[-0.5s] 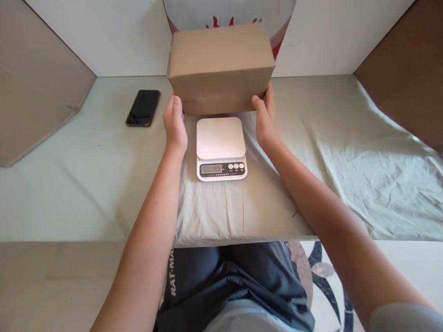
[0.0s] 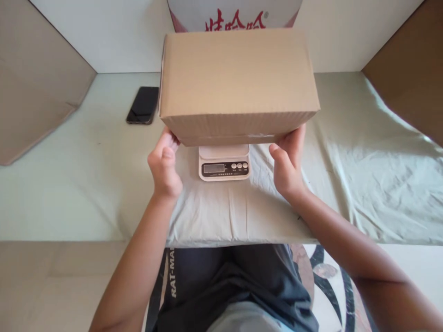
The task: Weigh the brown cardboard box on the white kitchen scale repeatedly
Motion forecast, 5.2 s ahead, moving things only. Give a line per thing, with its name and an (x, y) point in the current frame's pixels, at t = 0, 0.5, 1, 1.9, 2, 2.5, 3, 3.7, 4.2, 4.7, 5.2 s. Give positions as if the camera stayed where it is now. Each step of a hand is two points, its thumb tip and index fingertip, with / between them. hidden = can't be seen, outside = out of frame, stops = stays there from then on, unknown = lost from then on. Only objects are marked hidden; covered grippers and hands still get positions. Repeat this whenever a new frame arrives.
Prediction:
small brown cardboard box: (237, 89) (231, 104) (231, 107) (229, 111) stops
left hand: (161, 147)/(180, 122) (163, 144)/(183, 130) (166, 143)/(181, 129) (154, 128)/(168, 120) (155, 127)/(169, 120) (156, 127)/(170, 121) (163, 133)/(180, 129) (161, 134)/(178, 130) (144, 129)/(166, 124) (144, 129)/(168, 128) (149, 130)/(172, 135)
right hand: (273, 147)/(280, 104) (268, 151)/(273, 112) (268, 148)/(272, 115) (277, 128)/(271, 131) (274, 130)/(268, 134) (272, 133)/(267, 137) (285, 129)/(277, 128) (284, 129)/(272, 125) (289, 122)/(287, 132) (286, 125)/(287, 135) (282, 124)/(285, 138)

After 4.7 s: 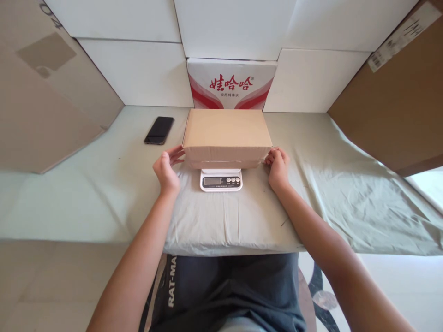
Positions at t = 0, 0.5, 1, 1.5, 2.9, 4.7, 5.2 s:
left hand: (162, 149)/(179, 148) (166, 150)/(182, 154) (165, 149)/(181, 153) (165, 149)/(181, 153) (175, 151)/(178, 165) stops
right hand: (270, 149)/(272, 157) (266, 149)/(270, 159) (263, 150)/(262, 151) (268, 149)/(265, 150) (267, 148)/(268, 155) unknown

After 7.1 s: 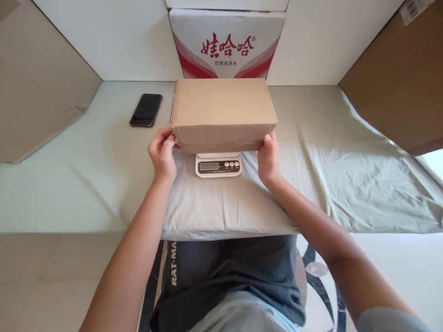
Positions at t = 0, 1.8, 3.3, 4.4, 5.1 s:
small brown cardboard box: (223, 115) (221, 94) (220, 94) (221, 93) (217, 68)
right hand: (263, 135)/(255, 117) (236, 126)/(256, 101) (241, 114)/(242, 104) (241, 115)/(241, 103) (249, 111)/(255, 79)

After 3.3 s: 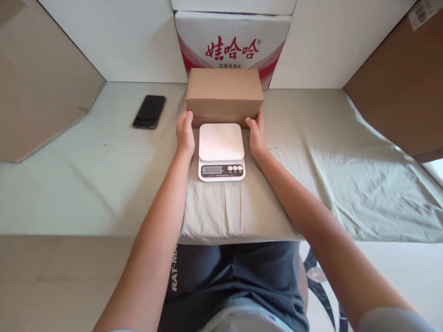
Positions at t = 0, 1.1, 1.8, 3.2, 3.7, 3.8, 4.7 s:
small brown cardboard box: (224, 97) (225, 96) (223, 71) (222, 117) stops
right hand: (245, 118)/(246, 107) (246, 119)/(245, 106) (255, 116)/(261, 83) (281, 137)/(276, 128) (259, 146)/(264, 129) (255, 146)/(263, 129) (263, 145)/(267, 128)

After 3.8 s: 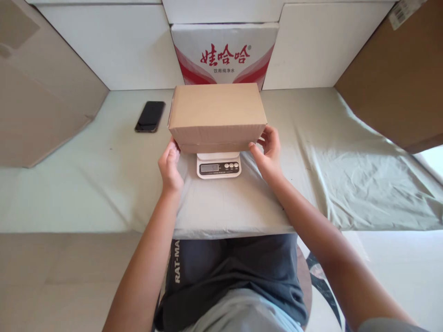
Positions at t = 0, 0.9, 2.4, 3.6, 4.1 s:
small brown cardboard box: (217, 117) (217, 116) (218, 117) (216, 88) (218, 97)
left hand: (173, 148)/(180, 133) (173, 148)/(180, 133) (174, 148)/(179, 131) (174, 99)/(188, 99) (178, 105)/(188, 104)
right hand: (248, 143)/(256, 128) (255, 142)/(260, 126) (254, 144)/(248, 129) (239, 105)/(239, 93) (239, 113)/(239, 104)

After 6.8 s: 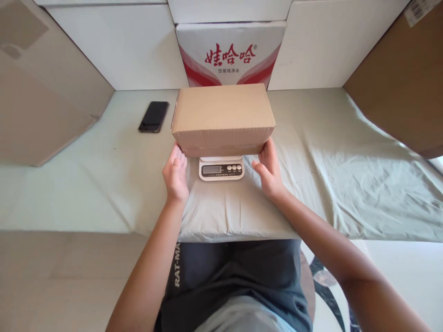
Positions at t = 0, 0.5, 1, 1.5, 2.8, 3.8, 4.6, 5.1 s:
small brown cardboard box: (223, 120) (223, 121) (223, 121) (223, 121) (223, 121) (228, 100) (222, 95) (222, 98)
left hand: (178, 157)/(184, 138) (156, 155)/(158, 136) (159, 152)/(163, 137) (158, 150)/(168, 135) (166, 149)/(177, 132) (159, 129)/(183, 118) (176, 104)/(191, 101) (180, 109)/(194, 105)
right hand: (251, 162)/(255, 128) (275, 150)/(280, 125) (282, 143)/(282, 131) (286, 140)/(283, 132) (277, 140)/(274, 129) (269, 134)/(260, 114) (249, 110)/(251, 106) (249, 110)/(252, 110)

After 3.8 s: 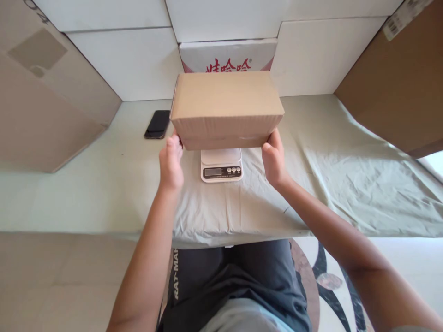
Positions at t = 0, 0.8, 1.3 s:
left hand: (167, 137)/(187, 126) (179, 113)/(193, 110) (183, 117)/(196, 113)
right hand: (263, 139)/(255, 121) (246, 117)/(249, 113) (246, 117)/(249, 117)

